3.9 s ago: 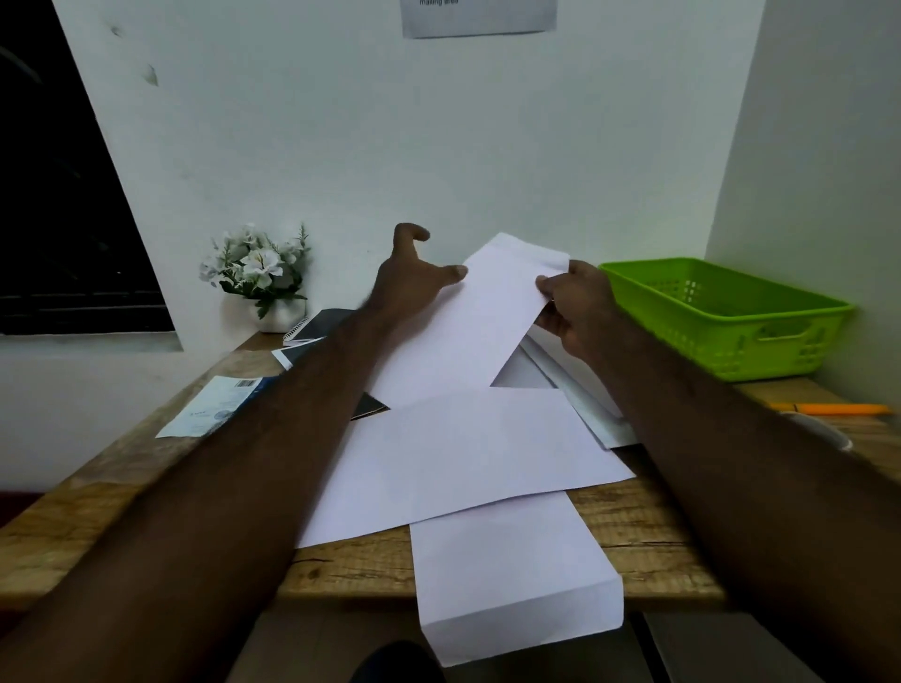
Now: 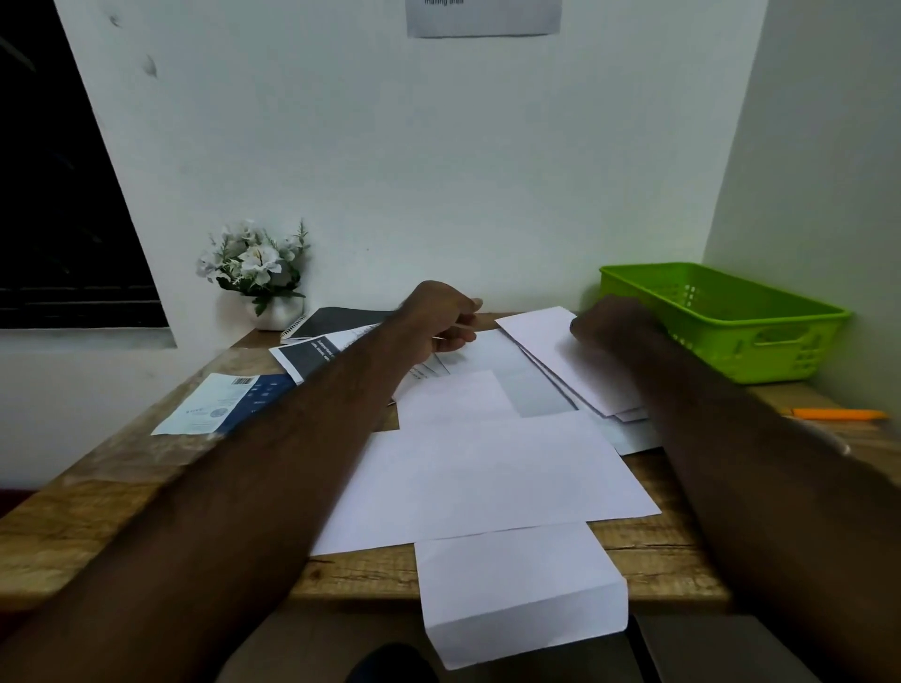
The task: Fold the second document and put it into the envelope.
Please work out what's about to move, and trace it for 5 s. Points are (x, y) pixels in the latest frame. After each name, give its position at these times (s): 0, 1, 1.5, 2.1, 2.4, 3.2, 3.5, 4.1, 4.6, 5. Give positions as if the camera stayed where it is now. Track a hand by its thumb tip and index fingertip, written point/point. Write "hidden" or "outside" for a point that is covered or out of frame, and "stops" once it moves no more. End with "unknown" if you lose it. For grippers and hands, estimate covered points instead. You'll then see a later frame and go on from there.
white envelope: (570, 355) (593, 374) stops
printed document headed 2637: (510, 366) (492, 370) (469, 365) (456, 332) (434, 313) (420, 258) (491, 201) (469, 258) (472, 333) (475, 323)
left hand: (479, 303)/(473, 312) (460, 356)/(439, 331) (422, 327)/(406, 318) (429, 323)/(403, 292) (377, 279)/(354, 262) (360, 192)/(347, 205) (456, 198)/(447, 200) (408, 206)/(428, 229) (413, 297)/(412, 295) (417, 274)/(419, 269)
right hand: (583, 326)/(594, 326) (489, 343)/(504, 322) (495, 361)/(460, 335) (502, 350)/(481, 327) (495, 356)/(495, 360) (445, 286)/(467, 230) (441, 292)/(477, 208) (526, 250)/(511, 218) (526, 294)/(527, 297) (531, 270)/(532, 283)

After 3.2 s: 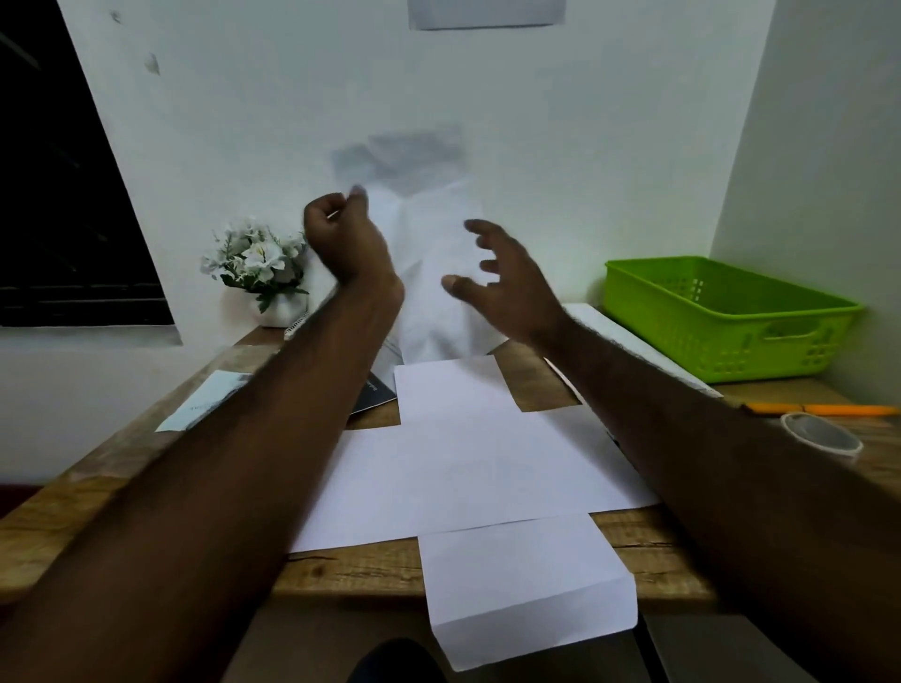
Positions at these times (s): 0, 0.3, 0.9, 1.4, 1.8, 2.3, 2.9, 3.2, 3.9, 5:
printed document headed 2637: (422, 253) (493, 194) (471, 253) (476, 329) (478, 318) (476, 337) (482, 335) (469, 332) (482, 331) (468, 300)
left hand: (362, 187)/(348, 201) (458, 192)/(450, 194) (409, 201)/(430, 224) (416, 293)/(415, 291) (420, 270)/(422, 265) (397, 289)/(411, 280) (420, 309)/(417, 263) (413, 306)/(405, 270) (406, 308)/(423, 290) (415, 303)/(393, 259)
right hand: (448, 281)/(470, 225) (444, 288)/(480, 202) (529, 244)/(514, 212) (530, 290)/(531, 292) (535, 264)/(536, 278) (550, 285)/(540, 274) (549, 299)/(539, 265) (533, 306)/(557, 259) (544, 307)/(537, 288) (533, 312)/(526, 280)

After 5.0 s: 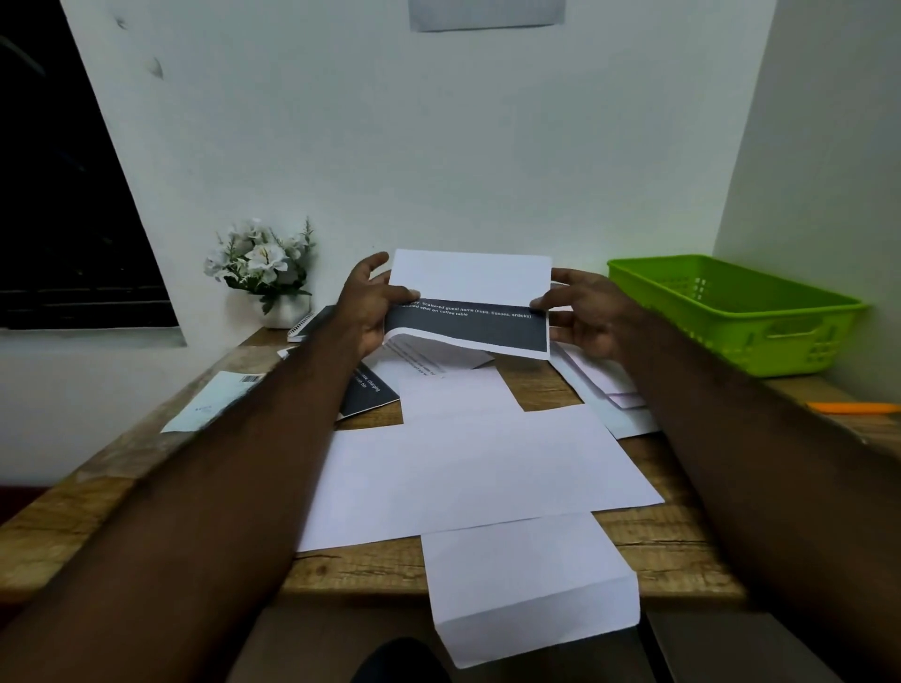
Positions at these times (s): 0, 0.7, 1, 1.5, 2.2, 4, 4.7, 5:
printed document headed 2637: (470, 300) (475, 308) (479, 297) (478, 284) (498, 278) (501, 272) (505, 287) (510, 289)
white envelope: (473, 472) (473, 472) (473, 472) (473, 472) (473, 472) (439, 371) (455, 396) (460, 385)
left hand: (418, 303)/(395, 260) (392, 300)/(414, 299) (424, 297)/(418, 274) (424, 293)/(409, 257) (505, 399)/(505, 374) (411, 355)/(418, 355) (563, 371)/(521, 317) (543, 372)/(512, 321)
right hand: (535, 312)/(527, 280) (551, 307)/(537, 297) (538, 298)/(541, 276) (534, 296)/(532, 293) (546, 297)/(544, 289) (552, 302)/(553, 292) (542, 315)/(545, 307) (546, 309)/(542, 302)

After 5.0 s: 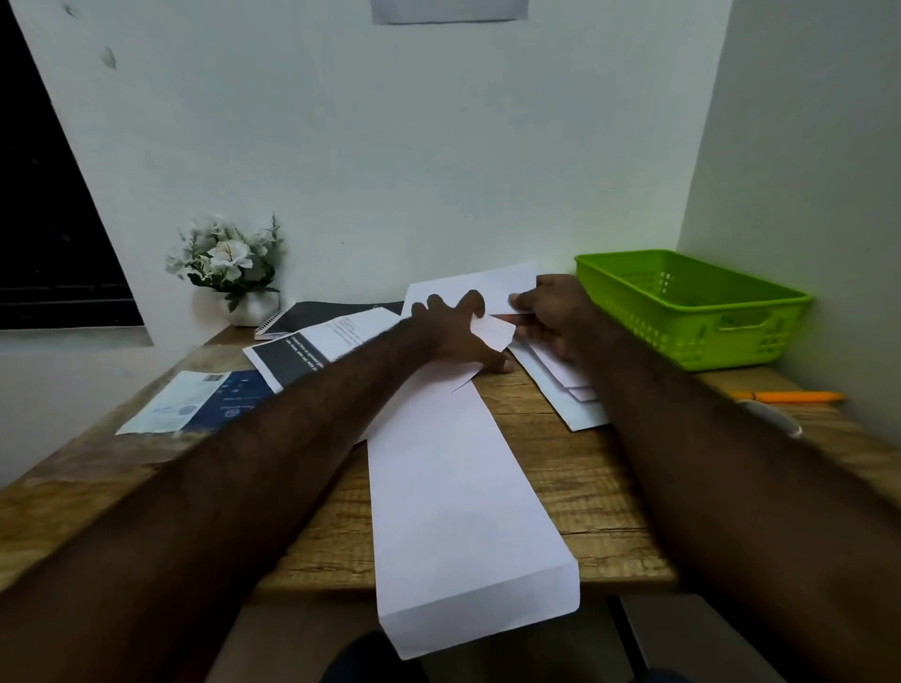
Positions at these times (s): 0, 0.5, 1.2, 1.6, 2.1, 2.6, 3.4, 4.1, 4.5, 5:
printed document headed 2637: (476, 284) (487, 272) (490, 278) (489, 279) (491, 272) (488, 301) (481, 303) (477, 295) (472, 307) (473, 314)
white envelope: (425, 380) (404, 383) (365, 396) (356, 399) (358, 398) (359, 393) (366, 379) (376, 371) (381, 369) (311, 338)
left hand: (507, 366)/(478, 316) (483, 360)/(456, 337) (472, 378)/(434, 355) (445, 389)/(420, 364) (444, 387)/(417, 366) (436, 374)/(406, 356) (459, 380)/(445, 330) (478, 346)/(450, 315) (477, 345)/(458, 304) (479, 337)/(472, 293)
right hand: (511, 304)/(507, 297) (531, 292)/(530, 280) (538, 292)/(544, 277) (538, 294)/(545, 284) (549, 288)/(550, 281) (555, 297)/(542, 285) (500, 303)/(501, 294) (482, 304)/(483, 295) (456, 314)/(465, 312) (475, 305)/(459, 310)

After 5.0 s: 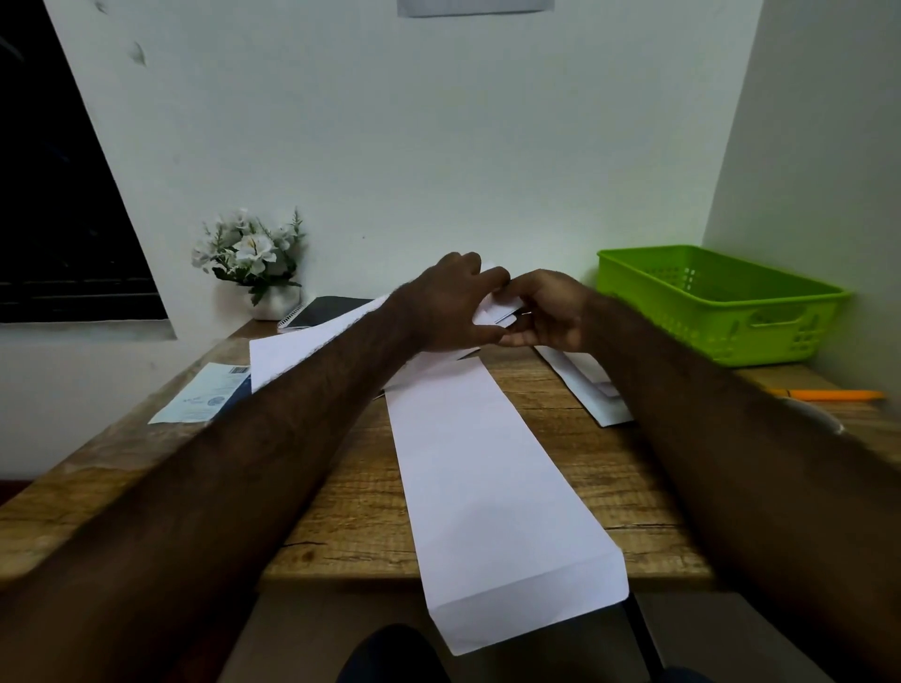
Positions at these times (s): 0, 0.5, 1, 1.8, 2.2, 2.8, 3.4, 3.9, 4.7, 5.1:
printed document headed 2637: (498, 308) (503, 299) (501, 283) (518, 285) (519, 289) hidden hidden hidden hidden hidden
white envelope: (338, 331) (344, 328) (406, 356) (368, 300) (365, 295) (371, 296) (355, 282) (464, 261) (483, 368) (502, 391)
left hand: (506, 331)/(497, 287) (500, 330)/(504, 276) (498, 360)/(482, 237) (476, 357)/(493, 250) (472, 356)/(489, 253) (476, 356)/(497, 252) (463, 318)/(446, 204) (502, 282)/(455, 195) (448, 279)/(448, 286) (435, 298)/(446, 282)
right hand: (500, 299)/(484, 304) (519, 284)/(502, 296) (511, 292)/(504, 292) (508, 300)/(491, 304) (511, 292)/(505, 293) (521, 320)/(497, 313) (513, 232)/(504, 261) (490, 271)/(492, 267) (509, 295)/(498, 293) (515, 303)/(497, 280)

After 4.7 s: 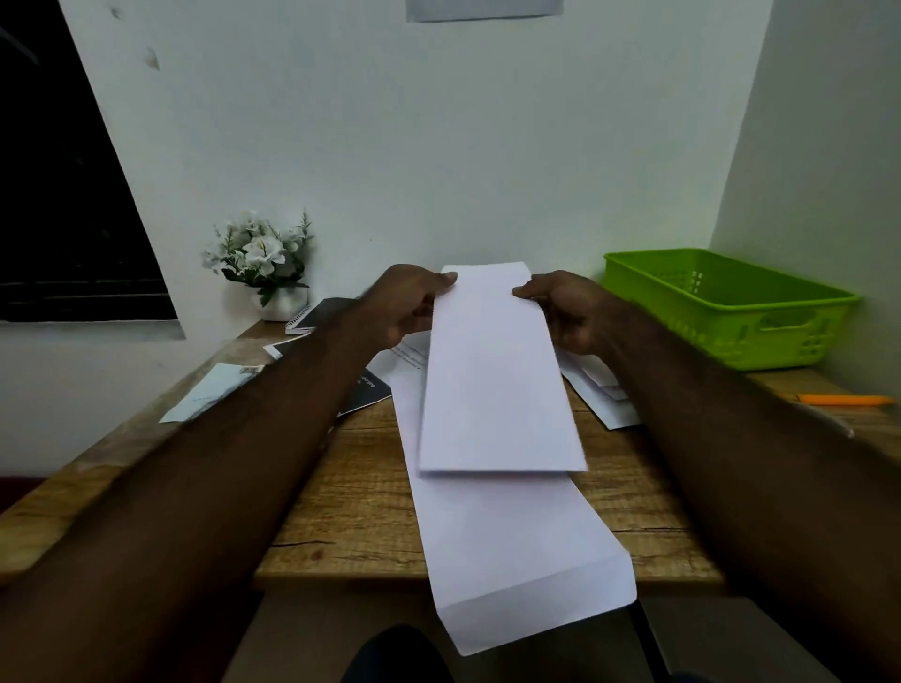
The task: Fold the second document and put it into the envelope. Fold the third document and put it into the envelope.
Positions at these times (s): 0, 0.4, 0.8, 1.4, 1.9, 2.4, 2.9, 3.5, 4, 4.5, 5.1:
white envelope: (494, 370) (513, 393) (517, 393) (511, 304) (548, 219) (566, 349) (586, 353) stops
printed document with dark band: (394, 362) (394, 362) (394, 362) (394, 362) (394, 362) (394, 362) (394, 362) (376, 360) (378, 353) (373, 333) (395, 217)
left hand: (456, 281)/(455, 289) (442, 300)/(453, 285) (454, 295)/(455, 288) (414, 266)/(406, 249) (436, 280)/(427, 278) (439, 287)/(428, 287) (458, 332)/(434, 331) (415, 355)/(398, 339) (393, 333)/(355, 323) (351, 273)/(344, 277) (316, 213)/(312, 225)
right hand: (516, 298)/(505, 296) (522, 306)/(504, 283) (528, 292)/(506, 293) (520, 291)/(506, 278) (595, 233)/(576, 226) (555, 300)/(570, 303) (525, 326)/(552, 322) (430, 356)/(442, 329) (431, 352)/(452, 371) (438, 351)/(444, 311) (466, 270)/(499, 244)

